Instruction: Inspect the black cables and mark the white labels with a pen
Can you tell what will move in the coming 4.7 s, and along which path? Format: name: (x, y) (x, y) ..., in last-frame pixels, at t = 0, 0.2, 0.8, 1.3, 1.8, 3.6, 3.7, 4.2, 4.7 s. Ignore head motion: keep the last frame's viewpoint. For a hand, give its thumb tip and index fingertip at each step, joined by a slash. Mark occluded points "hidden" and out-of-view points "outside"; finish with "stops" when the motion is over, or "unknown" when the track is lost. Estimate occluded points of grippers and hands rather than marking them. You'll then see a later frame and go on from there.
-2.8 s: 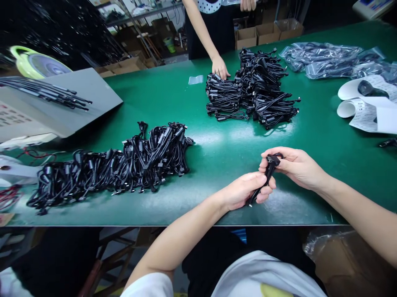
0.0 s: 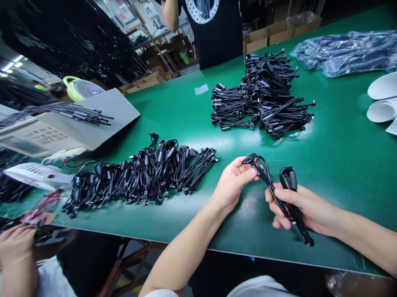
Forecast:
coiled black cable: (296, 205) (295, 203) (294, 203) (323, 170) (329, 170) hidden (280, 198) (304, 196) (308, 198)
coiled black cable: (267, 179) (267, 181) (267, 182) (300, 163) (302, 163) hidden (273, 205) (291, 200) (296, 205)
coiled black cable: hidden hidden hidden hidden hidden hidden (250, 187) (262, 182) (267, 188)
left hand: (259, 170)/(255, 162) (260, 171)/(255, 162) (257, 166)/(256, 155) (289, 209)/(277, 190) (286, 195)/(284, 198) unknown
right hand: (272, 190)/(269, 203) (271, 192)/(269, 202) (267, 193)/(268, 202) (294, 157)/(292, 157) (299, 155)/(297, 157) unknown

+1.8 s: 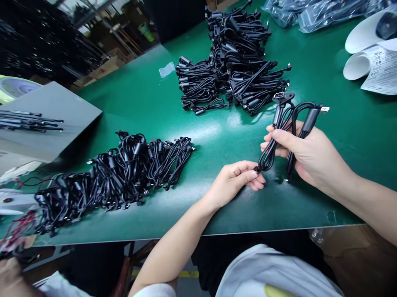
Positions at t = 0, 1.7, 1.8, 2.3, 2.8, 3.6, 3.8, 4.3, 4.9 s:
coiled black cable: (301, 139) hidden (254, 177) (279, 170) (282, 171) (272, 187) (272, 187) (273, 190) (276, 175)
coiled black cable: (275, 136) hidden (248, 185) (267, 176) (271, 180) (264, 185) (263, 185) hidden hidden
coiled black cable: hidden hidden (223, 171) (237, 163) (243, 168) (257, 182) (255, 183) (255, 186) (253, 164)

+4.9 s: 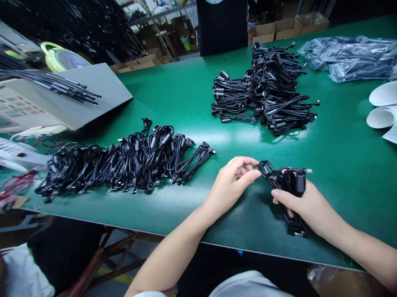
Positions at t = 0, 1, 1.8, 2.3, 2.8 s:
coiled black cable: (298, 198) (291, 196) (324, 166) (328, 172) (325, 170)
coiled black cable: (276, 181) (275, 190) (308, 160) (317, 164) (314, 163)
left hand: (259, 171)/(259, 167) (262, 173)/(255, 166) (290, 210)/(281, 200) (279, 192)/(269, 187) (275, 189)/(263, 187)
right hand: (269, 190)/(276, 195) (267, 189)/(269, 192) (304, 165)/(294, 159) (311, 168)/(305, 153) (310, 164)/(306, 150)

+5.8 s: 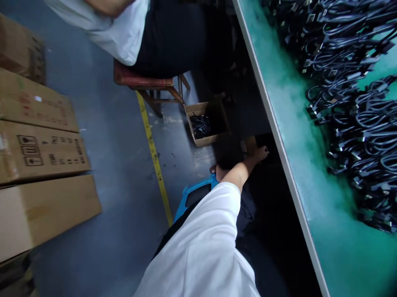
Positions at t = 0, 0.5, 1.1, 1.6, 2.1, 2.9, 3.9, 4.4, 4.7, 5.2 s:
coiled black cable: (383, 220) (383, 220) (383, 220) (383, 220) (383, 220) (383, 220) (383, 220) (393, 229) outside outside

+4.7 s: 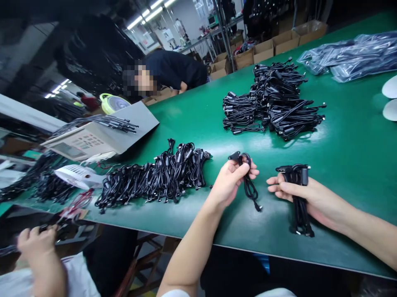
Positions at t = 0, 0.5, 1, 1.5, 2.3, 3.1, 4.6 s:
coiled black cable: (301, 198) (289, 201) (299, 206) (295, 199) (294, 208) (292, 196) (306, 189)
coiled black cable: (247, 177) (265, 181) (272, 190) (272, 187) (270, 194) (274, 184) (290, 179)
coiled black cable: (225, 174) (225, 174) (225, 174) (225, 174) (225, 174) (225, 174) (249, 175)
left hand: (251, 163)/(250, 161) (259, 170)/(261, 166) (269, 178)/(263, 180) (266, 174)/(262, 176) (263, 176)/(267, 165) (266, 179)/(262, 159) (257, 173)/(249, 167)
right hand: (278, 184)/(275, 181) (266, 196)/(270, 190) (274, 199)/(274, 196) (274, 193)/(277, 189) (273, 197)/(273, 196) (274, 185)/(273, 180) (281, 181)/(279, 177)

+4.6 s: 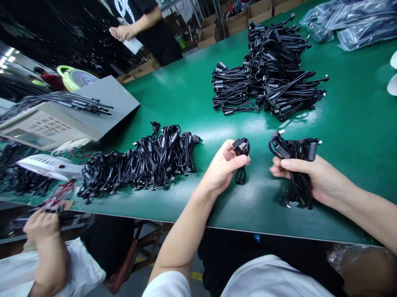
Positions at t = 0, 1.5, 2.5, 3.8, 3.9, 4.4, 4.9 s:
coiled black cable: (302, 172) (290, 178) (295, 187) (294, 183) (296, 172) (317, 152) (321, 151)
coiled black cable: (285, 161) (277, 173) hidden hidden hidden hidden hidden
coiled black cable: (241, 159) (266, 173) (261, 188) (264, 190) (271, 182) (294, 160) (300, 158)
left hand: (250, 157)/(242, 151) (258, 157)/(254, 150) (251, 155)/(251, 148) (257, 159)/(260, 150) (258, 157)/(263, 145) (282, 192)/(283, 176) (280, 181)/(283, 176)
right hand: (276, 164)/(274, 160) (267, 173)/(266, 164) (266, 191)/(264, 186) (269, 177)/(267, 172) (271, 173)/(271, 166) (294, 142)/(291, 143) (299, 140)/(297, 141)

